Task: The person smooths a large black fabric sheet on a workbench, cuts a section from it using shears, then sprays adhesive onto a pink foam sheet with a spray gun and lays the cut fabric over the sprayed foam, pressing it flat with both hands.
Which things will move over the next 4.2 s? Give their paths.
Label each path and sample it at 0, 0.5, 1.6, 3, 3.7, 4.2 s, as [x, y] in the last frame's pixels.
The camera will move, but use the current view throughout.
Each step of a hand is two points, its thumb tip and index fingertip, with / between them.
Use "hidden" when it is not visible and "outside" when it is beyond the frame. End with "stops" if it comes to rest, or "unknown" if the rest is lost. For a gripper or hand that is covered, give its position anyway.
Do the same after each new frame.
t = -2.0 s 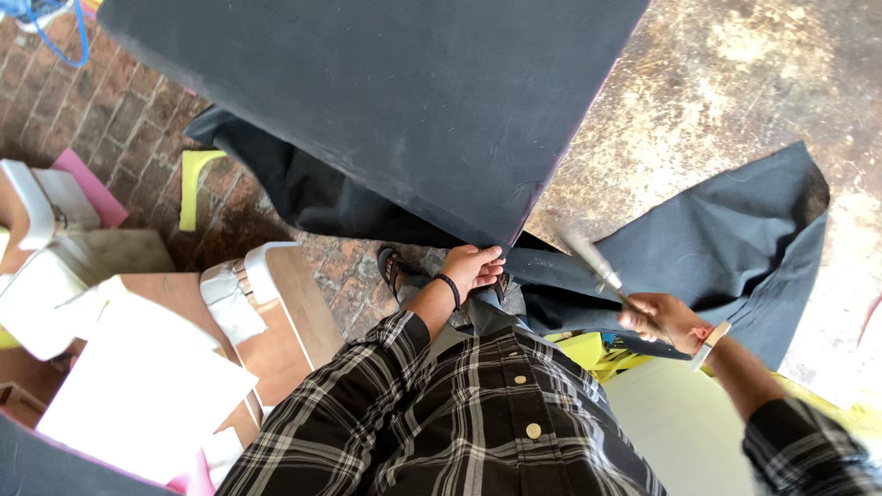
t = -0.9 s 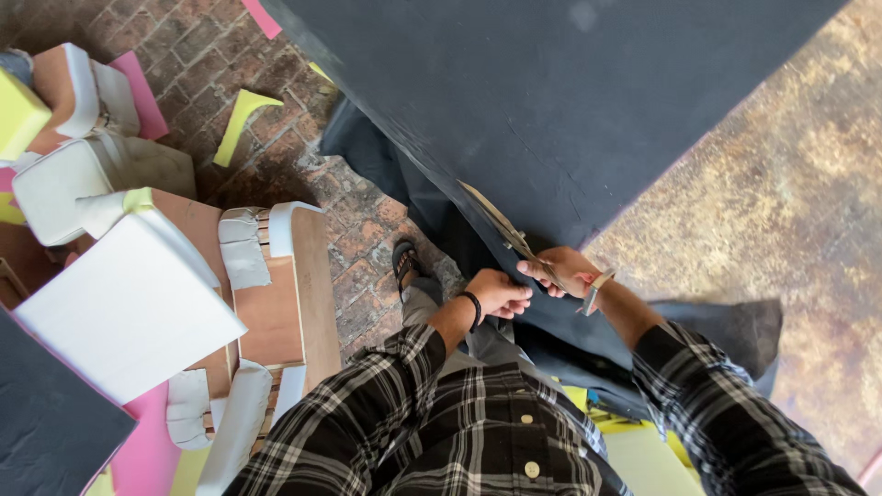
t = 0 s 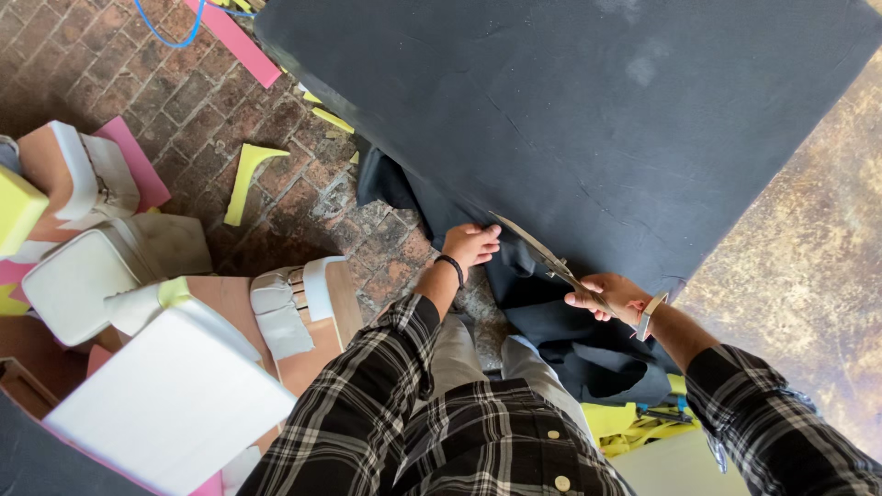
large metal shears: [554, 263] [507, 227] [432, 170] [299, 82] [245, 56] [222, 84]
large loose black fabric: [551, 317] [528, 305] [453, 234] [345, 159] [291, 108] [291, 108]
small black fabric scrap: hidden hidden hidden hidden [304, 168] [275, 200]
left hand: [500, 226]/[497, 232] [495, 238]/[489, 243] [359, 121]/[357, 121] [297, 147]/[306, 154] [198, 100]/[196, 106] [146, 114]/[170, 137]
right hand: [564, 297]/[584, 308] [516, 258]/[531, 269] [448, 203]/[461, 211] [305, 115]/[326, 134] [262, 87]/[287, 106] [244, 106]/[274, 120]

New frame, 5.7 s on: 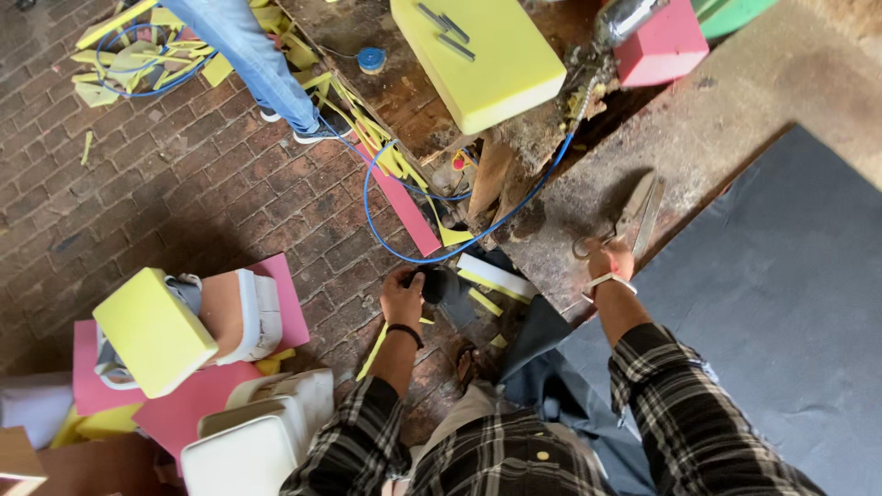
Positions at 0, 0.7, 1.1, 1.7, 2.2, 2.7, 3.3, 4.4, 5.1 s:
black fabric-covered foam sheet: [758, 324] outside outside outside outside outside outside outside outside
small black fabric scrap: [438, 287] [466, 319] [466, 319] [466, 319] hidden hidden hidden hidden hidden
left hand: [421, 274]/[413, 268] [570, 356]/[549, 331] [626, 413]/[623, 410] outside outside outside outside outside outside
right hand: [594, 236]/[593, 242] [699, 473]/[708, 472] outside outside outside outside outside outside outside

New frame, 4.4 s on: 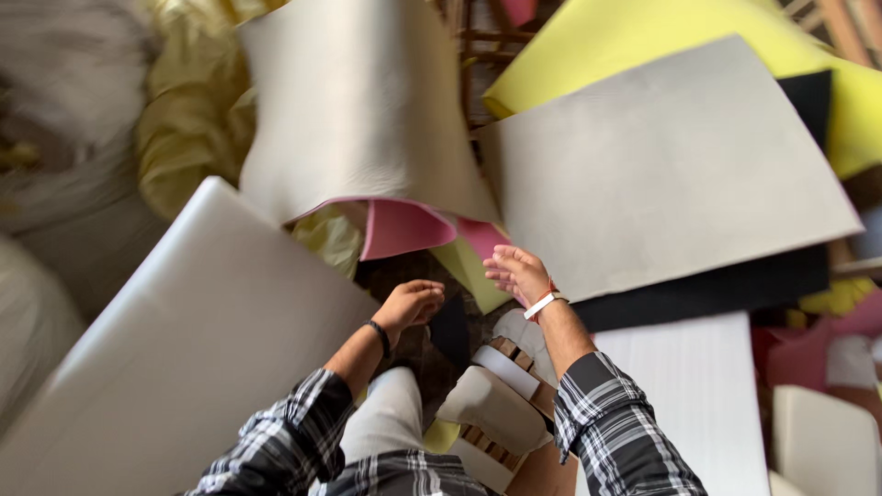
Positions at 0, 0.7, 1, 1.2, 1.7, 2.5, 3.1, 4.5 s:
pink foam sheet with grey backing: [358, 117] [342, 100] [327, 89] [343, 72] [509, 204] outside hidden outside
left hand: [438, 289]/[442, 288] [357, 185]/[369, 195] [356, 139]/[366, 145] [337, 126]/[354, 134] [506, 210]/[515, 209] outside unknown
right hand: [500, 255]/[496, 252] [428, 214]/[424, 224] [464, 167]/[453, 175] [497, 120]/[495, 120] [652, 374]/[666, 355] outside unknown

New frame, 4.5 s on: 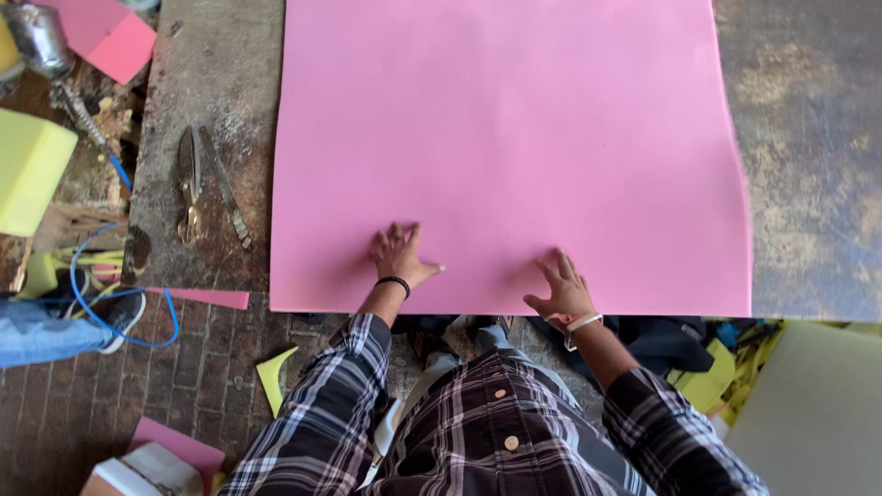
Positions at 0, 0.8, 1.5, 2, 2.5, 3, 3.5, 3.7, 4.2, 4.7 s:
pink foam sheet with grey backing: [510, 152] [498, 176] stops
smartphone: hidden hidden [614, 346] [581, 254] [521, 226] [438, 248] [341, 326] [319, 373] [379, 395] hidden
left hand: [442, 271]/[417, 224] [428, 284]/[418, 234] [436, 317]/[436, 256] [456, 308]/[472, 280] [444, 322]/[449, 288] [384, 332]/[376, 312] [315, 381]/[313, 362] [298, 405]/[298, 386] [285, 422]/[287, 405] [319, 404]/[322, 387]
right hand: [528, 299]/[540, 260] [529, 420]/[518, 406] [634, 394]/[632, 370] [592, 278]/[577, 239] [540, 242]/[517, 216] [459, 261]/[438, 238] [362, 342]/[343, 307] [351, 372]/[303, 357] [373, 399]/[367, 385] [491, 474]/[496, 431]

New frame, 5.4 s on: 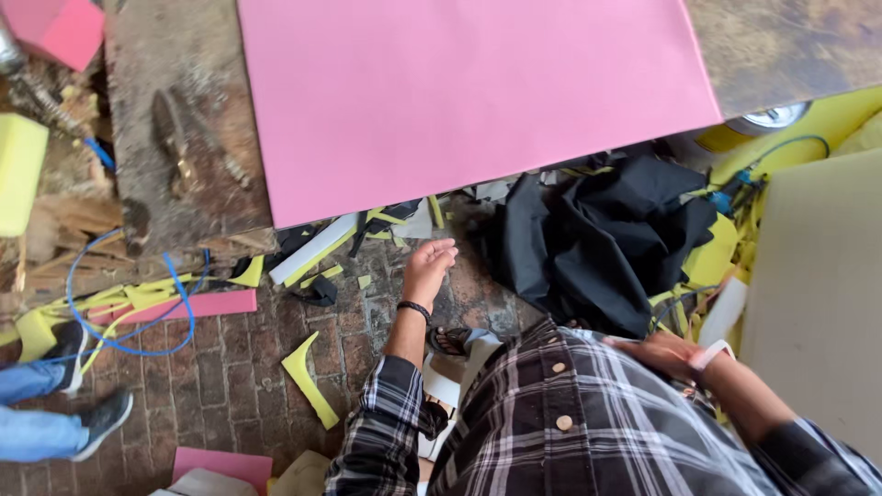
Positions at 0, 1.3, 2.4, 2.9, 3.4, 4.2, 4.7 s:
metal spray gun: [30, 90] [30, 90] [30, 90] [30, 90] [7, 62] [42, 85] [129, 34]
blue air hose: [138, 351] [138, 351] [138, 351] [138, 351] [138, 351] [227, 261] [73, 358]
left hand: [454, 253]/[454, 244] [648, 256]/[646, 248] [263, 247]/[265, 241] [188, 237]/[192, 232] [111, 149]/[110, 146] [107, 142]/[95, 142] [167, 140]/[154, 133]
right hand: [618, 346]/[637, 367] [802, 339]/[797, 348] [321, 167]/[331, 170] [208, 151]/[220, 152] [122, 151]/[135, 148] [116, 147]/[136, 146] [140, 124]/[168, 85]

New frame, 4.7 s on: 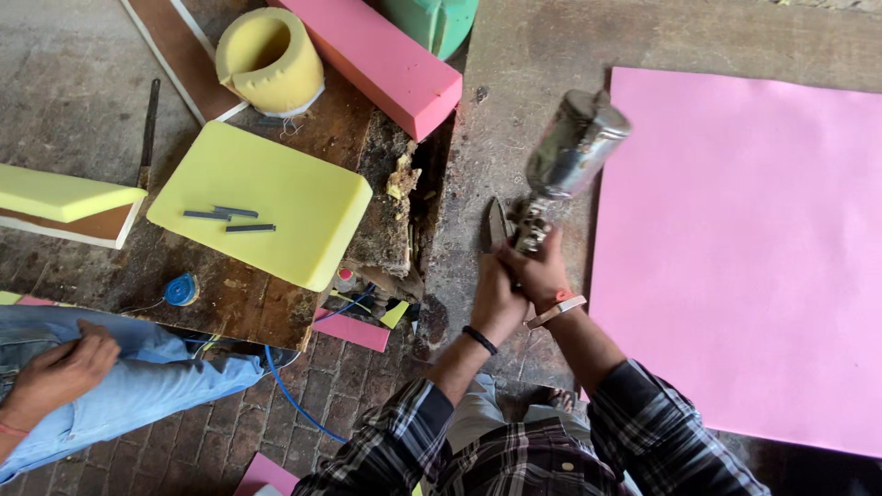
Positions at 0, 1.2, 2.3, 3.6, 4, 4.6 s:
metal spray gun: [558, 179] [857, 86] outside outside outside outside
blue air hose: [296, 406] [560, 352] [704, 361] [698, 447] [647, 450] [569, 440]
left hand: [523, 275]/[508, 258] [591, 369]/[582, 375] [814, 390]/[785, 404] outside outside outside
right hand: [500, 245]/[536, 213] [784, 139]/[783, 134] outside outside outside [833, 468]/[818, 418]

